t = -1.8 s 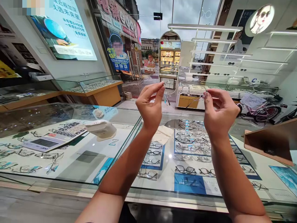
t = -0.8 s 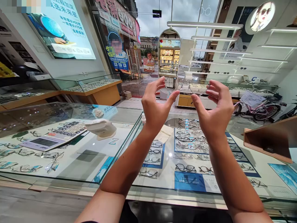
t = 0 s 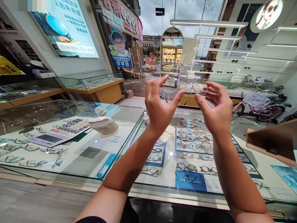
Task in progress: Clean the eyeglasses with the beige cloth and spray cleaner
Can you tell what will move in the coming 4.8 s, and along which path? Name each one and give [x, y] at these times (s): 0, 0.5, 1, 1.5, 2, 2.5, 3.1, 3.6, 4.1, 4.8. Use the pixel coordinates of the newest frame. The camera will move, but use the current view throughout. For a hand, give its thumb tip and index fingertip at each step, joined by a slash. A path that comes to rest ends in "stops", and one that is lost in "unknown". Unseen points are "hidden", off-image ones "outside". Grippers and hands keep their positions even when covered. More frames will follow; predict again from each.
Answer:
thin metal-frame eyeglasses with blue tag: [187, 85] [188, 86] [188, 87] [189, 87] [189, 88] [186, 88] [187, 88] [191, 88] [191, 89] [193, 96]
left hand: [184, 92]/[170, 76] [185, 93]/[170, 76] [185, 92]/[169, 81] [184, 93]/[170, 82] [185, 94]/[170, 84] [185, 94]/[168, 80] [184, 93]/[168, 81] [184, 95]/[170, 82] [184, 96]/[172, 84] [188, 104]/[187, 89]
right hand: [196, 97]/[205, 82] [195, 97]/[204, 83] [197, 96]/[207, 80] [197, 97]/[207, 80] [197, 97]/[207, 81] [194, 97]/[201, 85] [196, 97]/[205, 81] [217, 88]/[213, 84] [216, 88]/[212, 81] [198, 102]/[196, 103]

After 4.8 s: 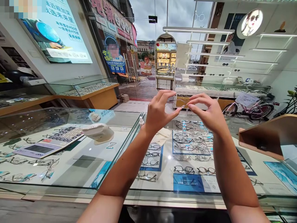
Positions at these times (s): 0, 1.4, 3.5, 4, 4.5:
thin metal-frame eyeglasses with blue tag: [184, 101] [177, 102] hidden hidden [189, 111]
left hand: [180, 108]/[178, 95] [184, 105]/[182, 109] unknown
right hand: [189, 106]/[187, 107] [183, 108]/[179, 108] [195, 95]/[200, 116] [198, 96]/[201, 116] [200, 96]/[195, 117]

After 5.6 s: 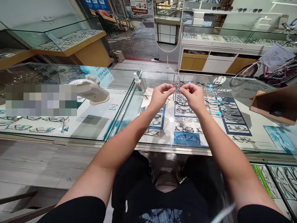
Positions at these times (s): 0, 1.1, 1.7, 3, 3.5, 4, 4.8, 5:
thin metal-frame eyeglasses with blue tag: [177, 88] [172, 85] [179, 86] [178, 82] [190, 81] [191, 80] [187, 80] [184, 81]
small white spray bottle: [138, 82] [138, 82] [138, 82] [138, 82] [138, 82] [143, 83] [155, 84] [156, 86]
left hand: [177, 89]/[174, 89] [172, 87]/[170, 90] [175, 90]/[174, 93] [176, 89]/[173, 91] [144, 79]/[131, 69] unknown
right hand: [179, 89]/[181, 91] [190, 84]/[193, 80] [183, 89]/[183, 91] [173, 93]/[172, 90] [181, 86]/[180, 88] [182, 85]/[181, 88] [181, 85]/[178, 89] [179, 86]/[176, 92]

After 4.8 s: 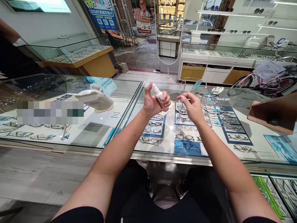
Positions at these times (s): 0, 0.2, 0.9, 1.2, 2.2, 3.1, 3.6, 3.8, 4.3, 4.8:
thin metal-frame eyeglasses with blue tag: [187, 92] [184, 93] [176, 103] [177, 103] [185, 91] stops
small white spray bottle: [158, 95] [158, 96] [164, 97] [164, 98] [168, 99] [136, 89] stops
beige cleaning cloth: [166, 108] [166, 108] [166, 108] [166, 108] [166, 108] [166, 108] [166, 108] [166, 108] [162, 103] [163, 98]
left hand: [150, 78]/[161, 100] [152, 79]/[160, 102] [164, 87]/[165, 106] [165, 88]/[166, 106] [170, 92]/[167, 107] [142, 93]/[138, 90] [142, 92]/[134, 86] [146, 88]/[141, 83] [162, 114]/[161, 114] [155, 89]/[155, 93]
right hand: [180, 96]/[178, 100] [179, 97]/[177, 102] [174, 101]/[172, 107] [176, 100]/[174, 105] [185, 92]/[183, 97] [188, 92]/[186, 96] stops

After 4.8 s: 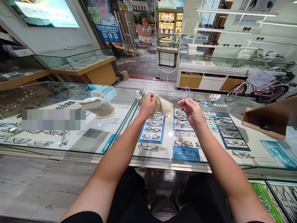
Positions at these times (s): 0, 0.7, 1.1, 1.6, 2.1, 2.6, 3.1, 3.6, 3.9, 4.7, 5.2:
thin metal-frame eyeglasses with blue tag: [184, 98] [183, 98] [184, 99] [183, 100] [176, 106] [173, 109] [170, 110] [170, 111] [170, 112] [170, 115] [169, 115]
beige cleaning cloth: [162, 106] [155, 108] [154, 109] [160, 104] [165, 102] [170, 105] [168, 104] [166, 106] [166, 109] [171, 103] [170, 102]
left hand: [155, 97]/[155, 100] [150, 89]/[149, 97] [149, 102]/[150, 98] [161, 102]/[156, 96] [166, 97]/[161, 96] [165, 94]/[169, 100] [173, 100]/[162, 100] [170, 96]/[167, 102] [171, 98]/[168, 105] [174, 104]/[172, 103] [168, 95]/[168, 101]
right hand: [184, 100]/[183, 103] [183, 100]/[183, 104] [184, 101]/[183, 104] [183, 101]/[181, 105] [177, 104]/[175, 108] [174, 105]/[173, 109] [171, 108]/[170, 112] [171, 108]/[170, 113] [171, 109]/[169, 113] [171, 110]/[168, 112] [169, 110]/[167, 114]

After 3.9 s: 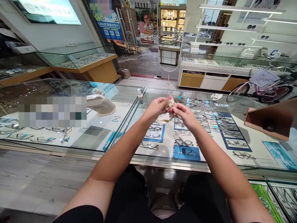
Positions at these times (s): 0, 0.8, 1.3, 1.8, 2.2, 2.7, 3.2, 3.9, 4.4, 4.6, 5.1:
beige cleaning cloth: [168, 107] [175, 102] [173, 101] [174, 101] [172, 101] [175, 99] [172, 100] stops
left hand: [172, 97]/[169, 104] [176, 102]/[174, 102] [170, 94]/[170, 100] [176, 101]/[174, 101] [172, 96]/[172, 102] [176, 102]/[172, 106] [174, 99]/[173, 102] [174, 99]/[172, 101] [174, 97]/[172, 103] [172, 98]/[172, 101] [173, 100]/[173, 101]

